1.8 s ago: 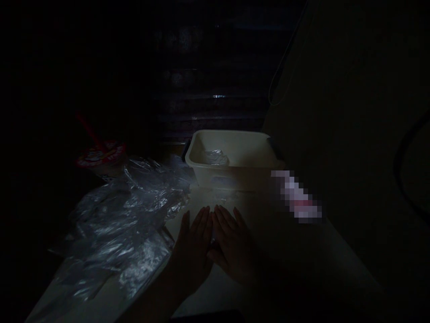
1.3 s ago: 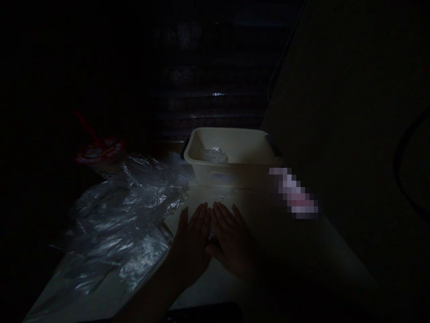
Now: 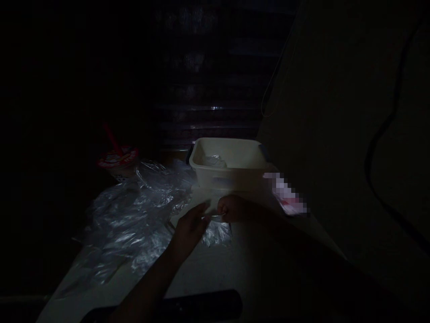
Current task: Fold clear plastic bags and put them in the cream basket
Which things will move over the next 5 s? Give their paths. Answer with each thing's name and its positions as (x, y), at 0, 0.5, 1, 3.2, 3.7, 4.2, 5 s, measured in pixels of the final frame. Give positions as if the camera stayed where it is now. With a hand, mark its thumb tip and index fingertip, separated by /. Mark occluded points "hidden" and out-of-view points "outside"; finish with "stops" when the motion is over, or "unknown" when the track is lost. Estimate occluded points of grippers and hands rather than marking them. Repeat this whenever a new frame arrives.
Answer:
small folded clear plastic bag: (215, 231) (214, 228) (214, 221) (213, 162) (209, 163) (214, 163) (216, 162)
left hand: (209, 217)/(209, 204) (210, 218)/(210, 227) (207, 214)/(209, 224) (194, 157)/(198, 151) (194, 157)/(200, 152) (194, 156)/(199, 151) (189, 234)/(197, 228)
right hand: (224, 222)/(219, 217) (211, 211)/(208, 202) unknown

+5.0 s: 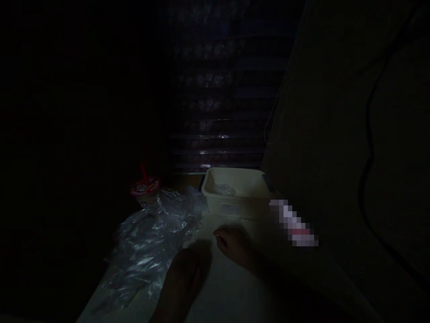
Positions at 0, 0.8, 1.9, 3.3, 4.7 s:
clear plastic bag: hidden (191, 257) (231, 248) (216, 237) (226, 256)
left hand: (201, 261)/(208, 255) (183, 281)/(187, 275) (224, 252)/(224, 240) (184, 232)/(179, 233) (198, 248)/(193, 253)
right hand: (218, 239)/(212, 240) (209, 251)/(209, 255) (236, 237)/(241, 240) (256, 224)/(254, 228) (254, 225)/(252, 226)

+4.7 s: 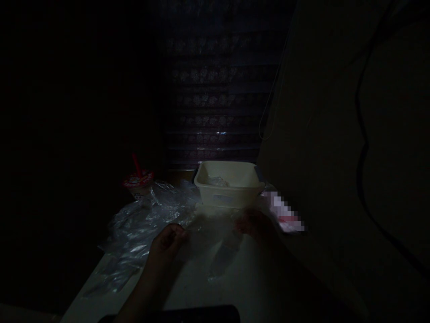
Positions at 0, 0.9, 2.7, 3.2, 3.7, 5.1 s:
clear plastic bag: (215, 240) (231, 243) (224, 255) stops
left hand: (188, 233)/(184, 238) (214, 256)/(219, 241) (253, 321)/(248, 283) (248, 319)/(249, 288) (240, 314)/(253, 292) unknown
right hand: (243, 212)/(242, 214) (256, 208)/(255, 209) (252, 291)/(244, 277) (259, 272)/(249, 255) (254, 272)/(244, 252) (240, 262)/(231, 241)

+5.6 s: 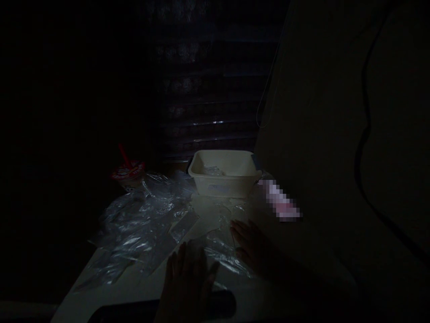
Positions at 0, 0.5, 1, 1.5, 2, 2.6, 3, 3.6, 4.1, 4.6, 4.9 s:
clear plastic bag: (220, 246) (221, 246) (221, 247) (216, 248) (212, 249) (212, 251) (212, 251) (214, 247) stops
left hand: (208, 276)/(213, 257) (210, 266)/(210, 246) (209, 274)/(208, 247) (218, 297)/(210, 259) (224, 307)/(217, 270) (226, 320)/(228, 281) outside/(236, 285) (243, 309)/(245, 273) (238, 303)/(250, 281) stops
right hand: (238, 251)/(229, 232) (239, 252)/(229, 231) (240, 249)/(230, 230) (228, 264)/(217, 251) (217, 269)/(207, 261) (206, 244)/(199, 228) (210, 241)/(202, 227) (231, 252)/(220, 235) (225, 230)/(216, 216) (224, 230)/(215, 220) (228, 222)/(218, 216)

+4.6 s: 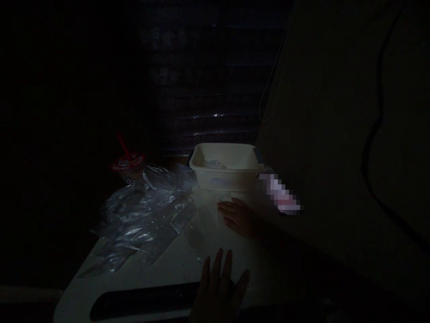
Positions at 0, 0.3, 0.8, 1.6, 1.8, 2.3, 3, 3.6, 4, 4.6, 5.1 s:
clear plastic bag: (216, 240) (217, 239) (224, 228) (221, 227) (221, 227) (221, 227) (221, 230) (220, 230) (220, 232) (220, 235) (220, 236)
left hand: (236, 294)/(249, 274) (236, 291)/(249, 272) (216, 221)/(222, 220) (219, 204)/(219, 204) stops
right hand: (224, 222)/(216, 213) (229, 215)/(218, 209) (228, 203)/(227, 204) (226, 202)/(226, 206) (226, 201)/(226, 205) (227, 203)/(223, 202) (226, 203)/(224, 205) (226, 202)/(224, 205) (225, 203)/(224, 206) stops

